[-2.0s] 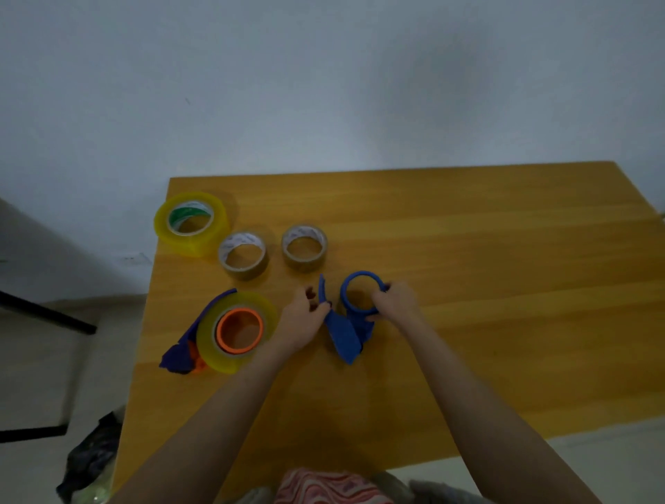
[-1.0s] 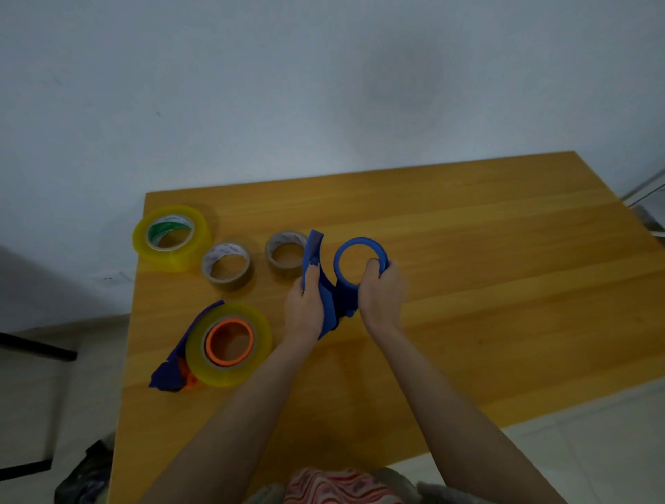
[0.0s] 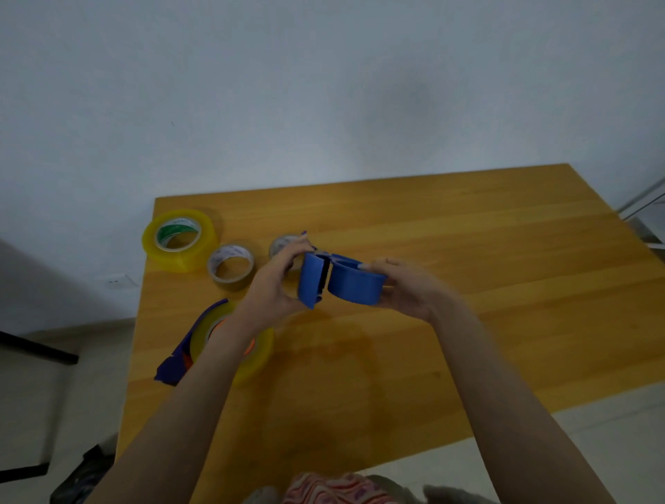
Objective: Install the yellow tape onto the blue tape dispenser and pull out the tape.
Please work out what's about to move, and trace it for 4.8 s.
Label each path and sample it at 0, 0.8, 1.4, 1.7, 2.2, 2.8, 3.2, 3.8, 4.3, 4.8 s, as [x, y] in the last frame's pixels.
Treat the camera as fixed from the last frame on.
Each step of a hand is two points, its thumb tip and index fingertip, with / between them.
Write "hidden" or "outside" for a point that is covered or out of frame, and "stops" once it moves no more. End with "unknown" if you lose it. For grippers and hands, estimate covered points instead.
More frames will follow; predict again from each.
blue tape dispenser: [337, 277] [333, 288] [338, 298] [320, 299] [291, 317] [210, 331] [170, 327] [150, 329] [215, 282] [273, 289]
yellow tape roll with green-printed core: [179, 240] [179, 240] [179, 240] [179, 240] [179, 240] [179, 240] [179, 240] [174, 219] [221, 214] [285, 220]
left hand: [324, 298]/[316, 251] [326, 283]/[317, 261] [311, 317]/[322, 265] [301, 316]/[315, 277] [284, 332]/[288, 340] [203, 314]/[215, 297] [160, 310]/[172, 294] [138, 311]/[148, 296] [209, 263]/[204, 241] [277, 266]/[276, 236]
right hand: [359, 268]/[363, 272] [349, 301]/[330, 285] [371, 299]/[351, 307] [365, 287]/[352, 283] [319, 256]/[324, 255] [199, 232]/[213, 259] [167, 256]/[178, 240] [175, 247]/[171, 228] [222, 234]/[226, 213] [284, 247]/[288, 223]

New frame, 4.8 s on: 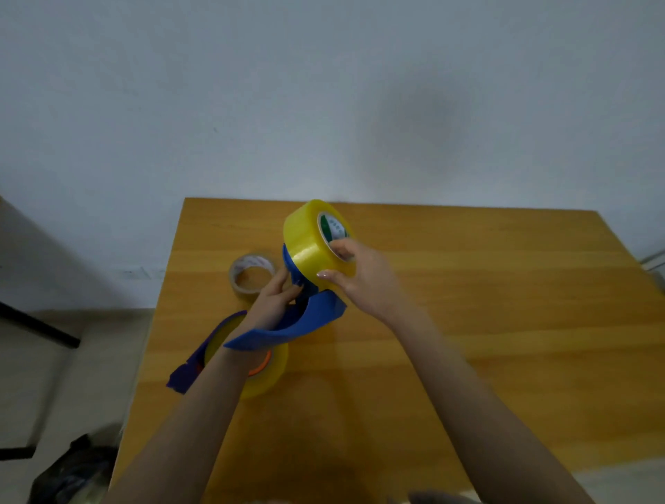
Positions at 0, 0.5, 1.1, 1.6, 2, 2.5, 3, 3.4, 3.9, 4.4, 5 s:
blue tape dispenser: [297, 309] [325, 333] [356, 318] [351, 348] [349, 358] [342, 368] [335, 373] [337, 371] [338, 365] [344, 368] [341, 372]
yellow tape roll with green-printed core: [320, 242] [345, 281] [401, 304] [382, 324] [374, 333] [367, 347] [359, 352] [360, 353] [358, 355] [354, 328] [342, 327]
left hand: [304, 285]/[306, 255] [341, 293]/[336, 306] [318, 323]/[342, 333] [331, 317]/[328, 314] [339, 315]/[334, 307] [344, 347]/[341, 331] [337, 355]/[325, 328] [341, 360]/[322, 328] [350, 397]/[348, 353] [352, 365]/[345, 340] [345, 344]/[339, 328]
right hand: [317, 270]/[323, 246] [353, 293]/[347, 295] [408, 310]/[402, 306] [388, 325]/[392, 322] [379, 335]/[382, 331] [371, 343]/[393, 334] [372, 347]/[387, 350] [370, 342]/[390, 329] [378, 344]/[387, 336] [376, 323]/[373, 306] [349, 338]/[356, 319]

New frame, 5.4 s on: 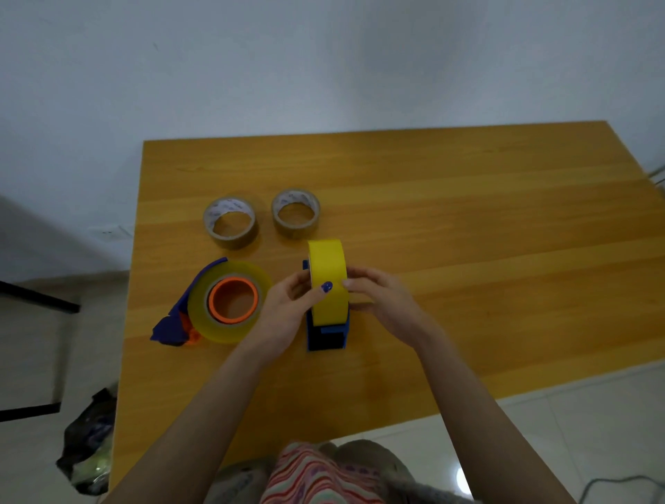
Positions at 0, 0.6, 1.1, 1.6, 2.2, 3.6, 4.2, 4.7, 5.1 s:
blue tape dispenser: [327, 317] [324, 320] [325, 319] [326, 320] [322, 319] [321, 289] [319, 275] [330, 295] [359, 312]
yellow tape roll with green-printed core: [328, 281] [322, 283] [323, 281] [324, 281] [326, 278] [341, 258] [334, 264] [339, 264] [344, 277]
left hand: [327, 286]/[324, 271] [334, 305]/[317, 270] [333, 309]/[315, 278] [331, 319]/[315, 294] [298, 303]/[308, 281] [321, 319]/[288, 277] [326, 286]/[298, 243] [345, 332]/[313, 290] [368, 344]/[345, 294]
right hand: [340, 282]/[334, 271] [314, 262]/[310, 271] [310, 239]/[320, 252] [320, 232]/[328, 253] [321, 228]/[326, 237] [374, 240]/[366, 241] [369, 261]/[360, 262] [358, 226]/[360, 235] [341, 252]/[344, 256]

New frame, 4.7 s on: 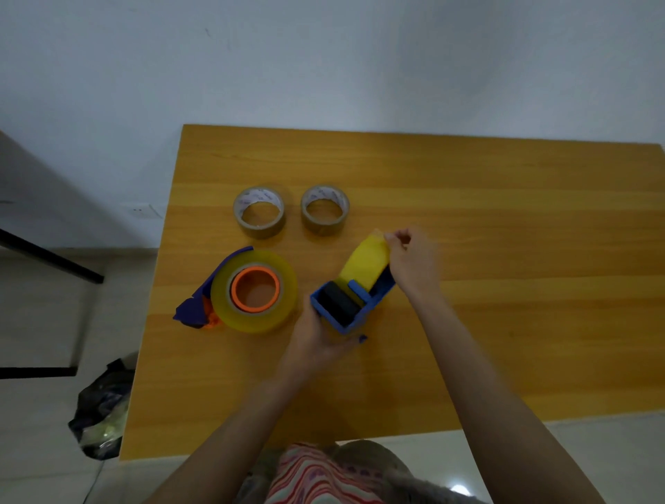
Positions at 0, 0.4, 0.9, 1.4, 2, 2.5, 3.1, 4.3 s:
blue tape dispenser: [353, 296] [381, 316] [388, 322] [374, 315] [360, 316] [360, 329] [361, 327] [357, 319]
yellow tape roll with green-printed core: [366, 266] [370, 279] [371, 284] [365, 275] [360, 271] [362, 285] [361, 286] [353, 281]
left hand: [365, 335]/[337, 289] [386, 350]/[368, 297] [355, 336]/[367, 294] [359, 321]/[391, 334] [335, 316]/[370, 326] [334, 327]/[360, 333] [333, 324]/[362, 330] [334, 320]/[360, 324]
right hand: [389, 230]/[390, 239] [370, 254]/[373, 258] [378, 268]/[378, 273] [372, 249]/[371, 247] [364, 221]/[370, 230] [370, 242]/[371, 257] [332, 247]/[341, 251] [337, 243]/[339, 224]

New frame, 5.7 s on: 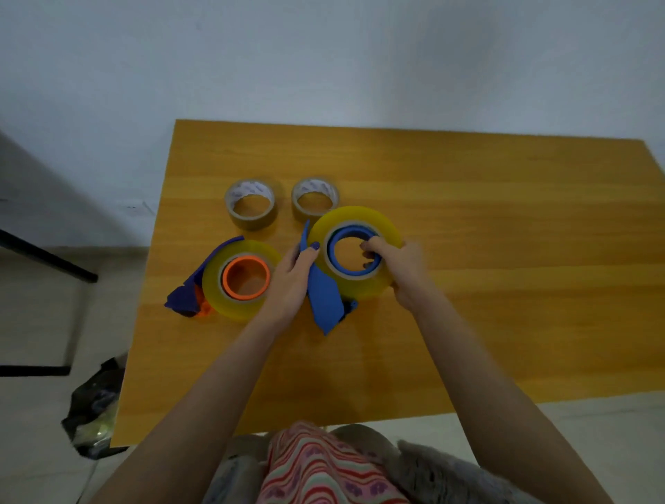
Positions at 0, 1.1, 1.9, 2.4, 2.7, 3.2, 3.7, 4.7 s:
blue tape dispenser: [332, 283] [334, 266] [328, 276] [330, 275] [328, 280] [336, 244] [324, 224] [332, 208]
yellow tape roll with green-printed core: [355, 250] [369, 246] [363, 285] [362, 284] [365, 288] [389, 267] [374, 260] [385, 248]
left hand: [316, 243]/[325, 234] [330, 222]/[338, 204] [351, 242]/[352, 225] [349, 239]/[353, 223] [357, 247]/[346, 246] [316, 184]/[317, 191] [326, 204]/[325, 213] [336, 194]/[336, 187]
right hand: [357, 242]/[367, 243] [371, 231]/[377, 228] [362, 268]/[364, 248] [368, 267]/[367, 244] [366, 267]/[369, 237] [395, 251]/[407, 233] [379, 236]/[391, 245] [397, 234]/[402, 228]

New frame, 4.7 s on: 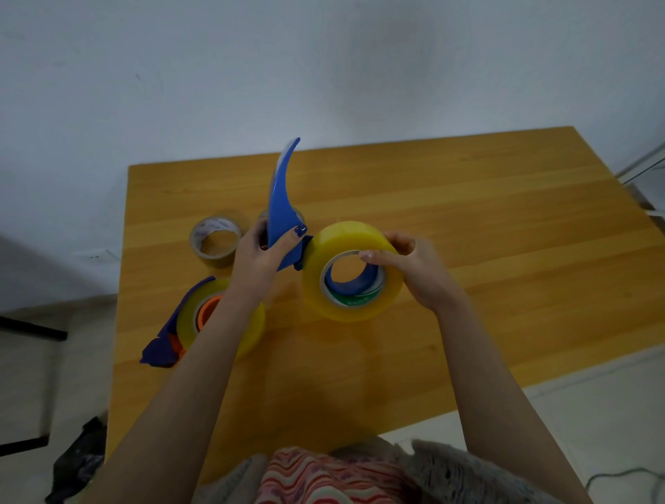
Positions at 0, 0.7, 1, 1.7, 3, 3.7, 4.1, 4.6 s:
blue tape dispenser: [294, 241] [276, 254] [273, 249] [263, 232] [308, 260] [306, 269] [273, 256] [268, 253]
yellow tape roll with green-printed core: [351, 271] [370, 204] [337, 237] [326, 226] [344, 239] [284, 231] [240, 215] [242, 208]
left hand: [297, 227]/[295, 221] [264, 221]/[261, 240] [268, 214]/[267, 233] [256, 204]/[256, 227] [300, 233]/[312, 231] [289, 245]/[314, 255] [249, 234]/[279, 235] [257, 229]/[257, 229]
right hand: [359, 258]/[364, 249] [365, 218]/[383, 179] [325, 276]/[329, 231] [322, 274]/[321, 223] [351, 236]/[361, 236] [326, 193]/[331, 212] [292, 239]/[290, 261] [292, 223]/[291, 242]

